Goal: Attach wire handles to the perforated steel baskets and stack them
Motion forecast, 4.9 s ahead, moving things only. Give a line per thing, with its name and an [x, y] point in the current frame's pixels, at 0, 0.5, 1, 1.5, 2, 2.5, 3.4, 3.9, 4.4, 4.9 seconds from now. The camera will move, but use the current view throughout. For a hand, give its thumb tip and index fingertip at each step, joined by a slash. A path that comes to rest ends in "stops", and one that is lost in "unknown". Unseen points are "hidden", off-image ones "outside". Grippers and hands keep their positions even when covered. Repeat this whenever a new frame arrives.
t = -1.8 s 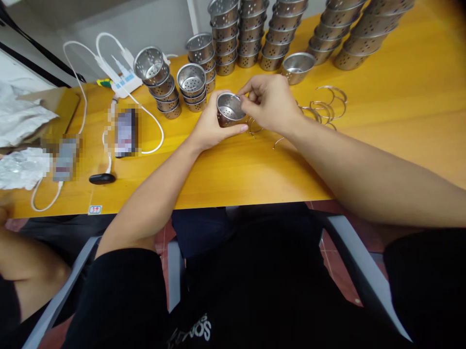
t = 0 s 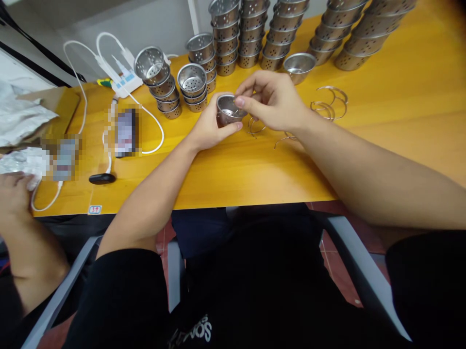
perforated steel basket: [229, 110] [225, 106] [225, 105] [241, 80] [238, 85] [252, 54] [238, 67] [234, 71] [228, 84] [219, 80]
short stack of steel baskets with handles: [193, 87] [193, 87] [193, 87] [195, 90] [196, 88] [216, 97] [217, 101] [223, 105] [226, 110] [218, 105]
left hand: [237, 127]/[232, 99] [231, 126]/[225, 91] [232, 126]/[226, 88] [217, 101]/[204, 73] [207, 99]/[202, 94] [223, 107]/[208, 74] [227, 106]/[216, 88] [234, 108]/[223, 88] [236, 111]/[226, 88] [231, 106]/[218, 90]
right hand: [227, 109]/[237, 101] [230, 116]/[233, 110] [229, 129]/[225, 117] [235, 103]/[244, 95] [233, 107]/[243, 98] [244, 85]/[253, 80] [230, 102]/[238, 84] [228, 104]/[235, 85] [226, 105]/[228, 82] [225, 109]/[231, 66]

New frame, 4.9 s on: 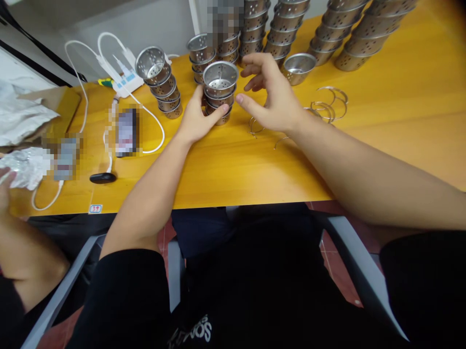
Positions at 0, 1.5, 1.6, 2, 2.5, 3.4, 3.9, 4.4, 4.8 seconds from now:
perforated steel basket: [220, 80] [199, 72] [195, 72] [189, 68] stops
short stack of steel baskets with handles: [219, 105] [200, 96] [197, 96] [192, 93] stops
perforated steel basket: [299, 68] [294, 69] [294, 69] [274, 67] [228, 106] [217, 101] [223, 100] [220, 102] [220, 104]
curved wire handle: hidden hidden hidden hidden hidden [264, 119] [264, 118] [257, 103] [252, 94]
left hand: [232, 107]/[218, 90] [227, 132]/[231, 107] [225, 131]/[227, 107] [229, 128]/[227, 102] [241, 119]/[231, 90] [229, 116]/[219, 84] [235, 116]/[223, 78] [235, 112]/[222, 77] [234, 125]/[219, 90]
right hand: [226, 109]/[232, 66] [282, 88]/[285, 70] [282, 88]/[283, 72] [271, 85]/[271, 87] [239, 113]/[235, 103] [270, 119]/[269, 117] [275, 126]/[276, 122] [267, 114]/[259, 108] [249, 103]/[250, 100]

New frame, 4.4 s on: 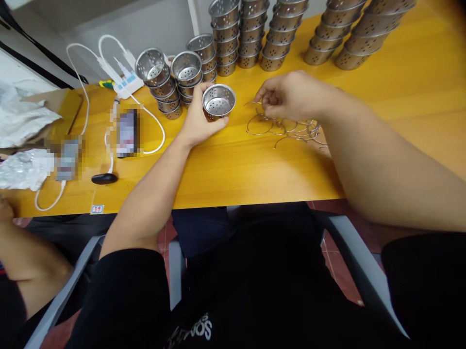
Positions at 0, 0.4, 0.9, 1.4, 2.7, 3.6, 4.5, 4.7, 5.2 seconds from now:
perforated steel basket: [218, 103] [219, 104] [225, 104] [222, 105] [223, 107] [228, 108] [229, 112] [229, 111] [227, 108]
curved wire handle: [256, 103] [251, 93] [247, 88] [245, 89] [243, 91] [241, 95] [232, 114] [230, 115] [232, 107]
left hand: [234, 112]/[221, 78] [233, 125]/[219, 91] [227, 127]/[220, 89] [232, 124]/[220, 89] [237, 126]/[223, 96] [240, 130]/[228, 96] [237, 134]/[233, 101] [237, 132]/[233, 101] [236, 126]/[229, 97]
right hand: [266, 113]/[258, 107] [248, 103]/[249, 100] [238, 98]/[242, 95] [240, 98]/[241, 96] [234, 99]/[243, 97] [226, 103]/[235, 104] [230, 118]/[242, 109] [228, 120]/[241, 110] [230, 105]/[236, 101]

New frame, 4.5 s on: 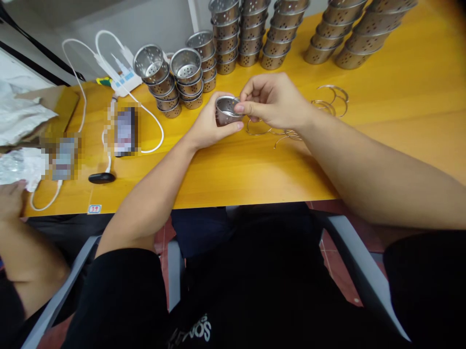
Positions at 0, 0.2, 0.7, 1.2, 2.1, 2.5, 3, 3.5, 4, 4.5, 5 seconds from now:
perforated steel basket: [229, 111] [228, 110] [227, 107] [223, 105] [218, 77] [181, 43] [178, 59] [180, 56] stops
short stack of plain steel baskets: [208, 68] [208, 68] [208, 68] [208, 68] [208, 68] [208, 68] [206, 70] [205, 71] [229, 74] [259, 68] [265, 57]
perforated steel basket: [202, 44] [202, 44] [202, 44] [202, 44] [202, 44] [201, 44] [200, 45] [199, 46] [231, 45] [269, 33] [274, 13]
left hand: [237, 133]/[233, 100] [237, 131]/[233, 99] [236, 124]/[229, 96] [236, 124]/[226, 93] [228, 117]/[219, 95] [223, 116]/[215, 97] [220, 111]/[212, 97] [217, 109]/[210, 92] [214, 114]/[209, 94] [213, 114]/[209, 97] [210, 113]/[206, 97]
right hand: [230, 116]/[242, 108] [228, 119]/[241, 108] [230, 103]/[236, 99] [234, 115]/[228, 122] [223, 98]/[230, 90] [201, 58]/[190, 50] [201, 69]/[181, 43] [212, 62]/[200, 50] [239, 61]/[242, 53] [267, 50]/[279, 40] [272, 41]/[283, 20]

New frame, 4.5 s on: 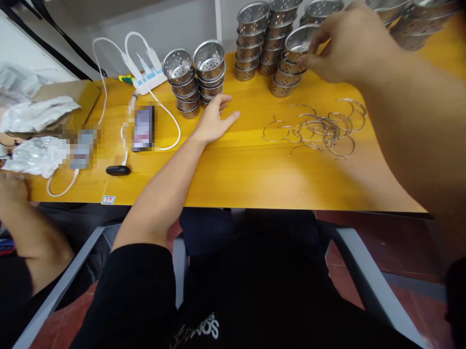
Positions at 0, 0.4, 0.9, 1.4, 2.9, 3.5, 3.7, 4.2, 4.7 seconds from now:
short stack of plain steel baskets: [288, 76] [299, 65] stops
perforated steel basket: [301, 44] [310, 26] [249, 105] [243, 110] [244, 111] [260, 127] [261, 122] [252, 120] [250, 111]
curved wire handle: hidden hidden hidden hidden [332, 78] [278, 93] [278, 92] [267, 113] [278, 92]
left hand: [234, 116]/[232, 100] [231, 115]/[228, 100] [250, 129]/[249, 91] [247, 128]/[244, 98] [249, 129]/[247, 98] [260, 153]/[267, 115] [259, 151]/[265, 113] [249, 148]/[253, 112] [243, 134]/[246, 102]
right hand: [297, 60]/[310, 51] [304, 52]/[317, 32] [254, 121]/[254, 115] unknown

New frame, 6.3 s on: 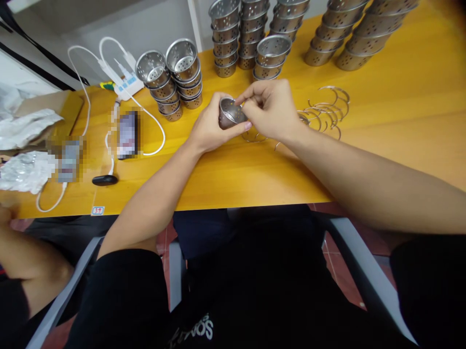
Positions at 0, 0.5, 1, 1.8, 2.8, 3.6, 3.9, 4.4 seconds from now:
perforated steel basket: [231, 114] [226, 112] [228, 113] [227, 112] [224, 108] [232, 101] stops
left hand: [248, 133]/[232, 103] [235, 136]/[232, 103] [238, 133]/[233, 102] [238, 128]/[232, 103] [244, 122]/[228, 93] [230, 121]/[217, 93] [231, 119]/[220, 98] [230, 123]/[229, 116]
right hand: [225, 107]/[233, 109] [224, 126]/[236, 110] [227, 123]/[245, 111] [223, 129]/[242, 114] [231, 126]/[228, 116] [232, 117]/[238, 110] [232, 111]/[239, 107] [253, 88]/[257, 72]

